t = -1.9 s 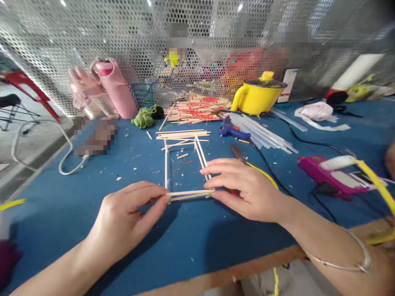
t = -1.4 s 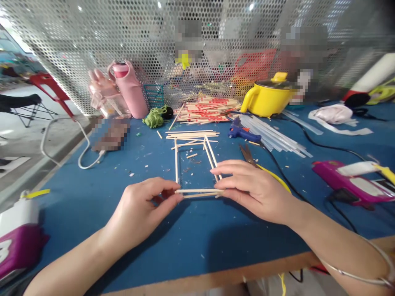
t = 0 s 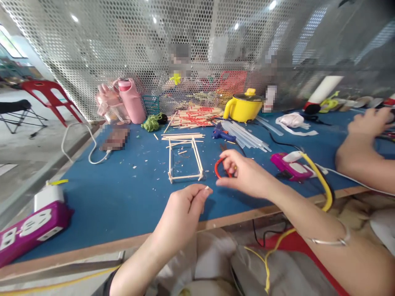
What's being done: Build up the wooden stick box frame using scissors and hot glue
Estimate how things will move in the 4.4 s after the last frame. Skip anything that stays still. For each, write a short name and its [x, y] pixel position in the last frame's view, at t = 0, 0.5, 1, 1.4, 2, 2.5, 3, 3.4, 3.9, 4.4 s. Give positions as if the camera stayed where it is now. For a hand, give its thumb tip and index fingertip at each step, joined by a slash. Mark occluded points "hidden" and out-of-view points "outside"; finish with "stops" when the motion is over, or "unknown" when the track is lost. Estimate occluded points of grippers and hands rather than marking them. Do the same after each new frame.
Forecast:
short wooden stick: [206, 189] [217, 190] [237, 202] [240, 209] [244, 214] [252, 225] [258, 239] [255, 242] [250, 246] [219, 217]
scissors with red and yellow handles: [226, 163] [253, 176] [263, 225] [264, 229] [263, 234] [271, 245] [281, 262] [272, 261] [294, 236] [229, 164]
left hand: [209, 189]/[213, 196] [219, 189]/[225, 198] [240, 203]/[235, 224] [242, 211]/[239, 231] [245, 217]/[257, 229] [251, 232]/[271, 239] [256, 244]/[275, 260] [256, 242]/[255, 263] [249, 248]/[255, 250] [204, 223]/[217, 226]
right hand: [216, 182]/[219, 162] [253, 195]/[246, 172] [256, 256]/[252, 210] [256, 262]/[248, 210] [253, 247]/[248, 216] [257, 249]/[259, 230] [263, 269]/[263, 246] [263, 264]/[268, 267] [269, 234]/[282, 247] [223, 175]/[240, 176]

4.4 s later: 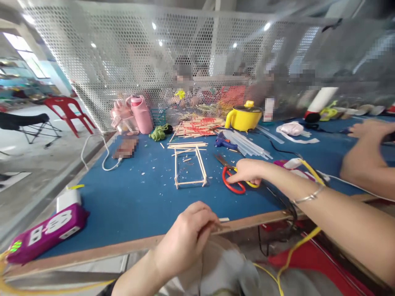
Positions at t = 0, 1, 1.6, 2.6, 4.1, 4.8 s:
short wooden stick: [222, 220] [188, 171] [185, 177] [187, 178] [191, 177] [191, 177]
left hand: [209, 226]/[221, 229] [166, 166]/[168, 165] [177, 179]/[177, 177] [178, 179]/[179, 178] stops
right hand: [226, 182]/[242, 183] [193, 171]/[194, 175] [190, 176]/[192, 180] [190, 177]/[192, 181] [208, 177]/[206, 180] [206, 175]/[208, 180]

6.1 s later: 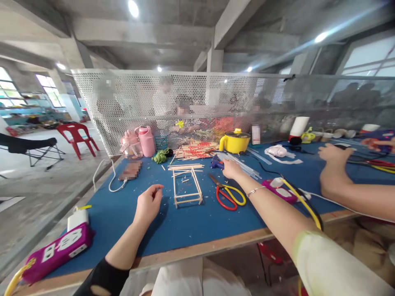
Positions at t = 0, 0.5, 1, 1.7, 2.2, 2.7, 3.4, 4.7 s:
blue hot glue gun: [217, 162] [216, 160] [240, 202] [224, 192] [228, 193] [228, 190] [239, 205] [235, 205]
left hand: [161, 189]/[163, 188] [164, 189]/[166, 192] [170, 176]/[177, 176] [186, 197]/[187, 190] [190, 195]/[191, 197] [188, 188]/[189, 196] [181, 198]/[185, 197] [183, 199]/[187, 196]
right hand: [221, 167]/[222, 163] [216, 161]/[218, 158] [237, 214]/[232, 213] [227, 203]/[223, 197] [230, 201]/[227, 202] [232, 197]/[226, 199] [239, 214]/[235, 218] [236, 214]/[238, 226]

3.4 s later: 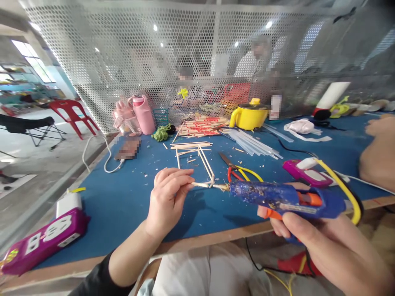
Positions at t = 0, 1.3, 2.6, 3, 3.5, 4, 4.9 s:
short wooden stick: [196, 184] [199, 185] [194, 174] [192, 137] [194, 148] stops
blue hot glue gun: [284, 200] [273, 197] [276, 192] [273, 170] [267, 179] [259, 184] [257, 181]
left hand: [188, 183]/[193, 182] [191, 185]/[196, 181] [193, 175]/[197, 172] [200, 137]/[202, 145] [197, 148]/[195, 150] [194, 144]/[193, 149] [191, 142]/[193, 148]
right hand: [277, 210]/[268, 214] [269, 209]/[268, 221] [274, 202]/[263, 193] [268, 180]/[253, 179] [263, 189]/[248, 189] [257, 194]/[244, 194] [256, 192]/[248, 186]

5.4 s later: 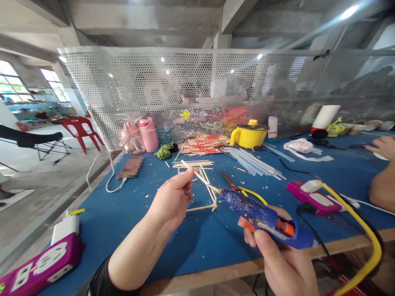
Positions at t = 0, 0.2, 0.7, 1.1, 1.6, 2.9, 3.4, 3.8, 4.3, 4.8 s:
short wooden stick: [199, 176] [199, 176] [200, 176] [200, 176] [196, 171] [192, 168] [188, 177] [188, 177] [196, 194] [194, 199]
blue hot glue gun: [264, 216] [264, 217] [266, 219] [268, 220] [264, 216] hidden hidden [229, 157] stops
left hand: [195, 167]/[195, 173] [196, 167]/[195, 172] [196, 167]/[196, 173] [196, 167]/[196, 173] [195, 167]/[196, 168] [196, 168]/[201, 165] [191, 175]/[196, 179] [190, 176]/[195, 175] [189, 214]/[184, 196] [189, 212]/[188, 202]
right hand: [256, 229]/[253, 213] [258, 230]/[254, 217] [259, 229]/[255, 214] [259, 232]/[256, 214] [258, 227]/[256, 212] [197, 162]/[196, 167] [185, 178]/[184, 176] [184, 178]/[186, 179] [193, 196]/[194, 197] [194, 200]/[193, 202]

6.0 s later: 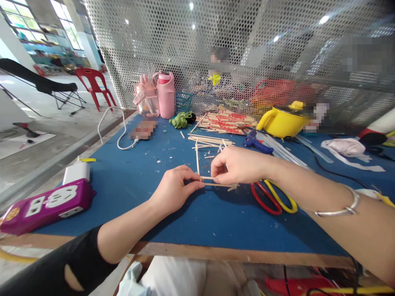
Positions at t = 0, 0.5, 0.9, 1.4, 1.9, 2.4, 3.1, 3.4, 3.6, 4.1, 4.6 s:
left hand: [204, 182]/[204, 183] [211, 174]/[207, 160] [202, 165]/[197, 161] [203, 180]/[198, 181] [203, 178]/[197, 179] [203, 178]/[198, 180] [203, 178]/[199, 175] [194, 179]/[194, 168] [179, 152]/[176, 153] [168, 148]/[172, 141] [180, 155]/[179, 155]
right hand: [219, 181]/[217, 185] [254, 164]/[245, 156] [248, 178]/[241, 177] [244, 177]/[238, 177] [242, 179]/[238, 178] [240, 179]/[238, 178] [241, 179]/[237, 179] [245, 179]/[238, 178] [255, 168]/[246, 159] [255, 162]/[250, 160] [248, 165]/[251, 169]

